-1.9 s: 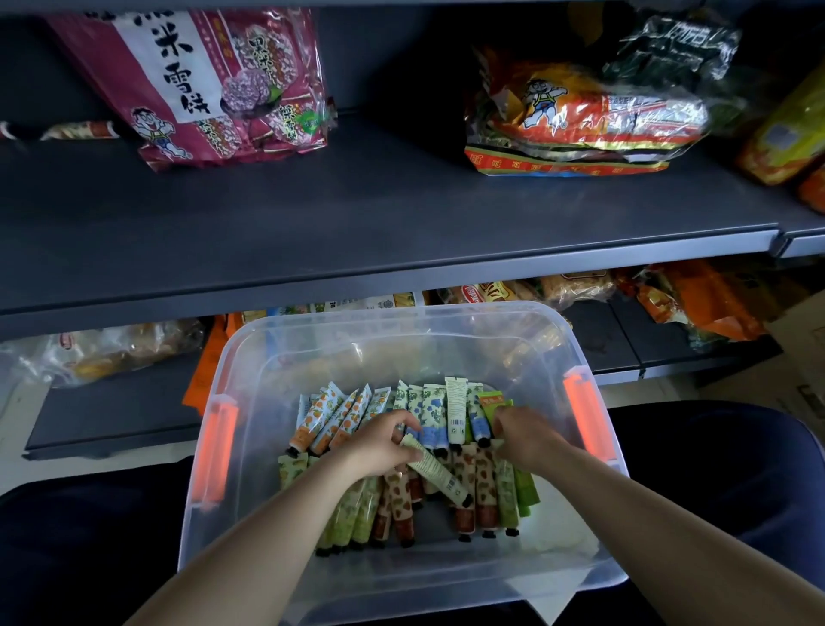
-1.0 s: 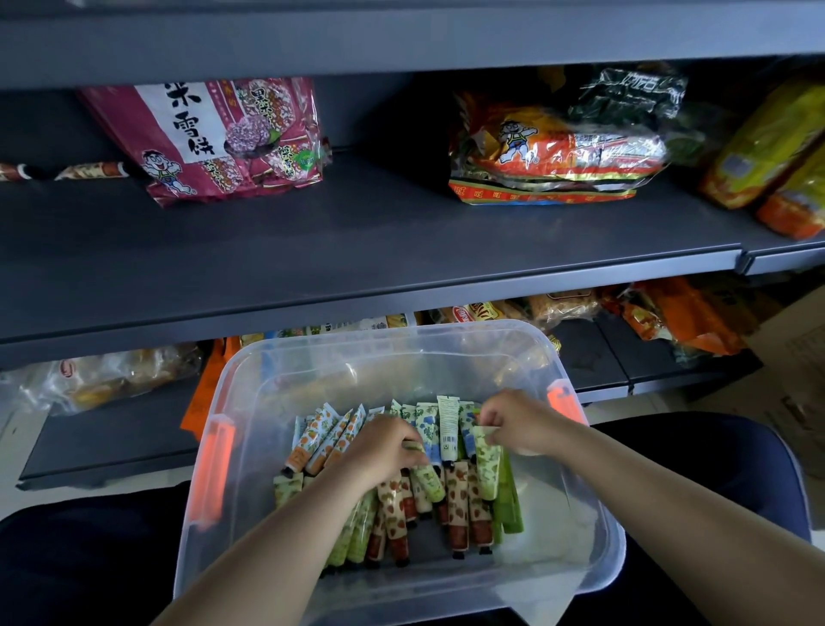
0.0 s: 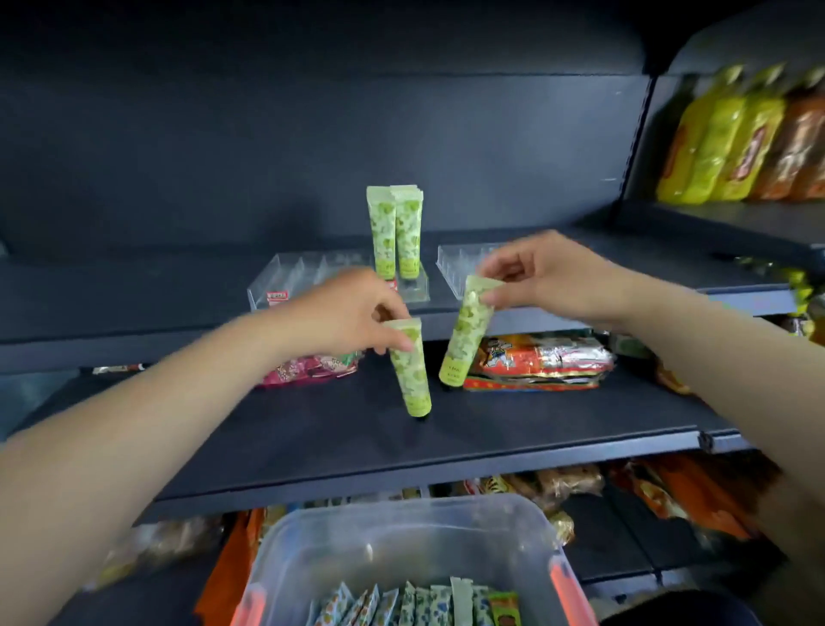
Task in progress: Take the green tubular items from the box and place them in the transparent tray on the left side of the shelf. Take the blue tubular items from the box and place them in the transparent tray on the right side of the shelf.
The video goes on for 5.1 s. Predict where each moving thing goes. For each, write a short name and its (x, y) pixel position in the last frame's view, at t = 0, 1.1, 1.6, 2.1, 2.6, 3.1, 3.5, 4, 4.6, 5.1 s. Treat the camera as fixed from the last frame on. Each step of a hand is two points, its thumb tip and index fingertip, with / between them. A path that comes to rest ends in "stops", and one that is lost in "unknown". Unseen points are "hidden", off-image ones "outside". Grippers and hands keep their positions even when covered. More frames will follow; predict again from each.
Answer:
green patterned tube: (410, 368) (381, 248) stops
green patterned tube: (468, 330) (418, 248) stops
blue floral tube: (421, 607) (421, 607) (421, 607) (421, 607) (421, 607) (421, 607) (421, 607) (404, 623) outside (390, 622)
blue floral tube: (441, 607) (441, 607) (441, 607) (441, 607) (441, 607) (441, 607) (441, 607) (436, 620) outside (450, 601)
left hand: (420, 347)/(411, 346) (382, 214)/(386, 202) (380, 219)/(386, 206) (378, 211)/(385, 194) (349, 258)/(353, 235) (367, 513)/(367, 487) (401, 604)/(401, 573) (414, 604)/(403, 573) (413, 617)/(401, 584) (400, 599)/(391, 591)
right hand: (480, 302)/(472, 296) (414, 216)/(412, 206) (407, 219)/(407, 207) (418, 216)/(417, 198) (435, 241)/(439, 213) (429, 479)/(428, 453) (442, 600)/(441, 562) (428, 614)/(429, 568) (434, 625)/(434, 592) (442, 584)/(442, 565)

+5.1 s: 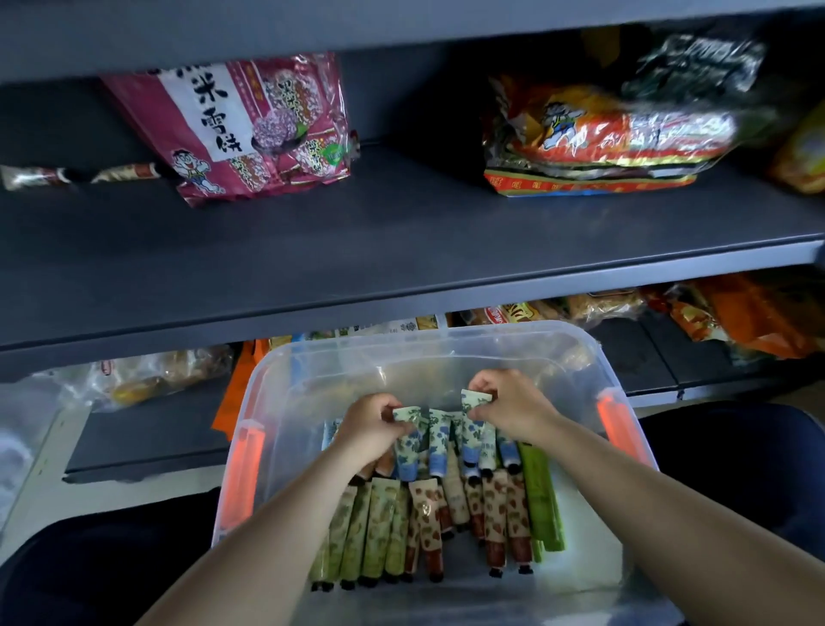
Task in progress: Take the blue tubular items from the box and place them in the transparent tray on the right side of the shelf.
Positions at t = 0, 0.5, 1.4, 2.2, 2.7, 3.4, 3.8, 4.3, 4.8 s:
blue floral tube: (407, 443) (396, 384) hidden outside outside outside outside stops
blue floral tube: (473, 426) (493, 363) hidden outside outside outside outside stops
left hand: (418, 423)/(408, 417) (402, 367)/(399, 351) unknown
right hand: (464, 411)/(464, 393) (485, 347)/(473, 334) unknown

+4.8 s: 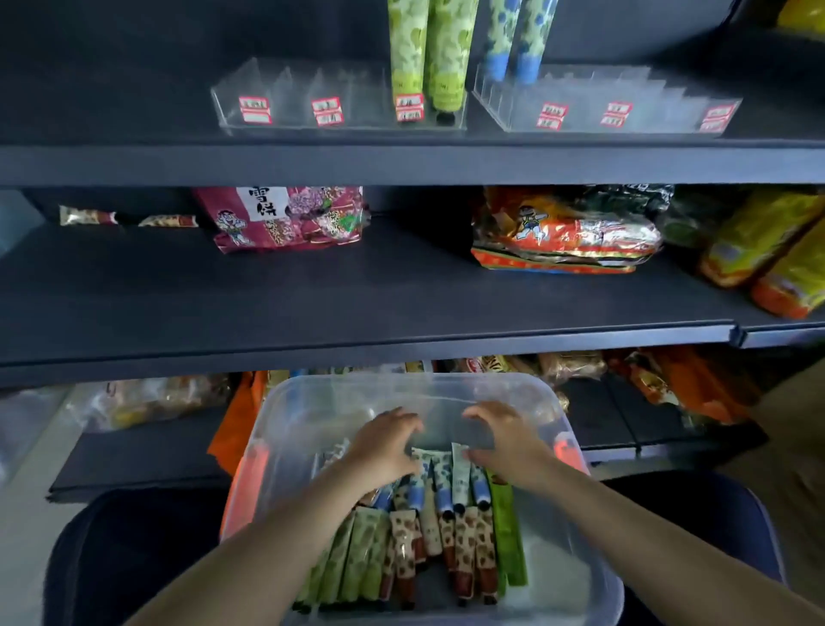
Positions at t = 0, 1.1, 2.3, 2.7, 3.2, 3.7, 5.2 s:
blue floral tube: (419, 481) (416, 483) (421, 487) (433, 448) (476, 326) (602, 44) outside
blue floral tube: (460, 476) (458, 475) (462, 481) (472, 445) (547, 328) outside (566, 13)
left hand: (424, 460)/(425, 423) (422, 491)/(421, 439) (427, 479)/(427, 453) (445, 444)/(438, 420) (485, 320)/(479, 294) (612, 45)/outside outside
right hand: (461, 451)/(461, 411) (453, 489)/(453, 438) (455, 486)/(458, 472) (464, 456)/(470, 439) (542, 319)/(547, 312) outside outside

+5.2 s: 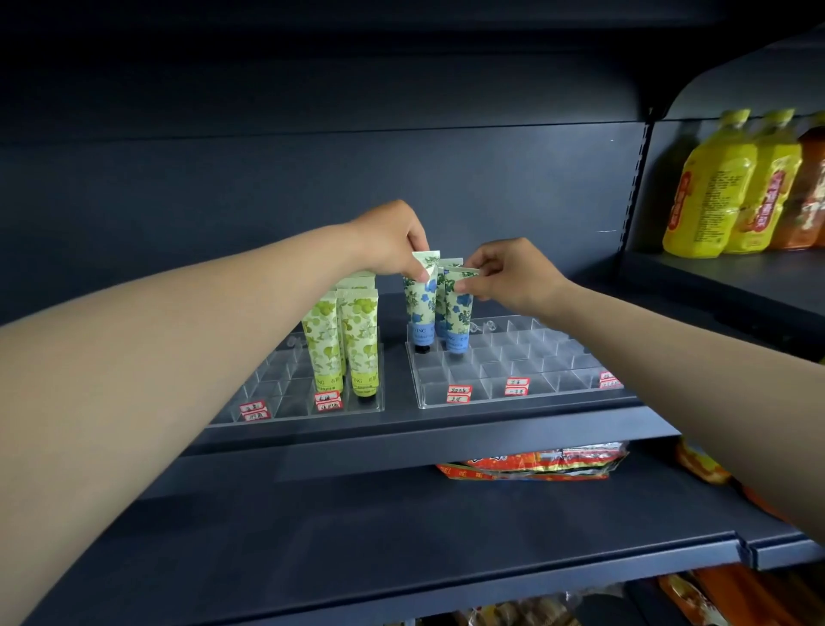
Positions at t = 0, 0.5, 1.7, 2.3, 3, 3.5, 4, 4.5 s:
left hand: (433, 277)/(430, 266) (433, 292)/(427, 275) (435, 284)/(431, 250) (388, 596)/(391, 558) outside outside outside outside
right hand: (452, 288)/(462, 281) (447, 284)/(462, 278) (471, 312)/(479, 276) (434, 595)/(434, 548) outside outside outside outside

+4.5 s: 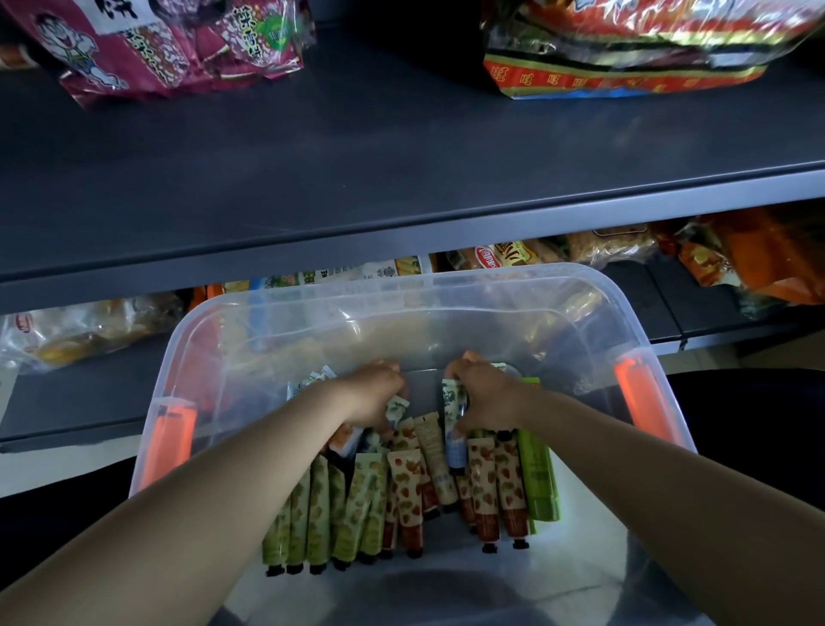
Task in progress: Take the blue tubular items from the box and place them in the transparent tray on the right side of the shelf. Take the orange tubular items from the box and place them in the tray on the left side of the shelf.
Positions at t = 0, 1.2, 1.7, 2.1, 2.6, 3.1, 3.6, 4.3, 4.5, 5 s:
blue floral tube: (391, 417) (450, 187) hidden hidden hidden hidden hidden hidden hidden hidden
blue floral tube: (454, 423) (637, 117) hidden hidden hidden hidden hidden outside stops
left hand: (395, 431)/(407, 390) (471, 144)/(467, 111) unknown
right hand: (449, 437)/(444, 383) (672, 64)/(681, 39) unknown

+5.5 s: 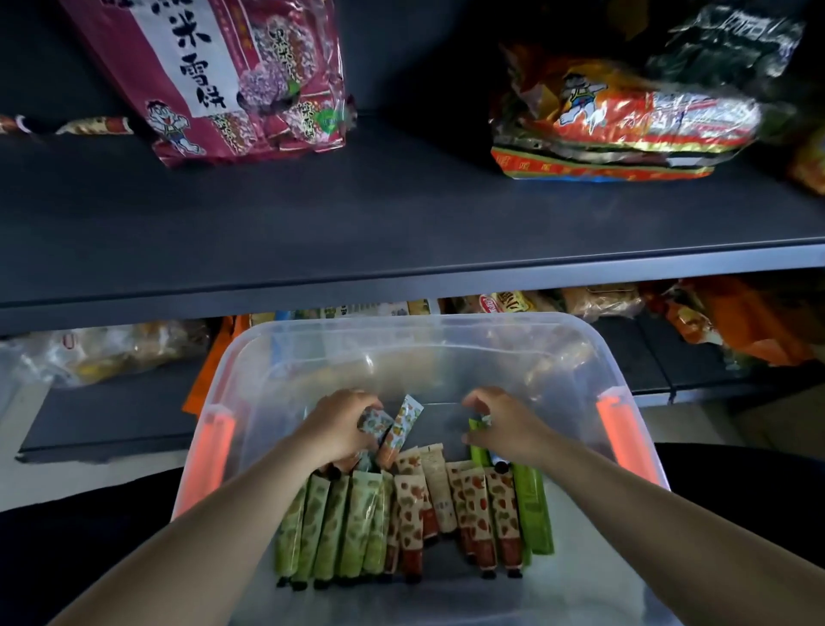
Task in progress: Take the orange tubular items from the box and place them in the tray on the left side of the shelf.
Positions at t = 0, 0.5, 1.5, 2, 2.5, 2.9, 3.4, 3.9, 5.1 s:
orange patterned tube: (365, 435) (361, 437) (352, 442) (363, 391) hidden hidden outside outside outside
orange patterned tube: (400, 431) (397, 430) (427, 417) (440, 346) hidden hidden outside outside outside
left hand: (377, 440)/(382, 405) (371, 437)/(383, 391) (369, 437)/(374, 414) (370, 368)/(364, 364) outside unknown
right hand: (460, 432)/(463, 406) (404, 428)/(411, 410) (435, 405)/(433, 397) (448, 322)/(440, 310) unknown

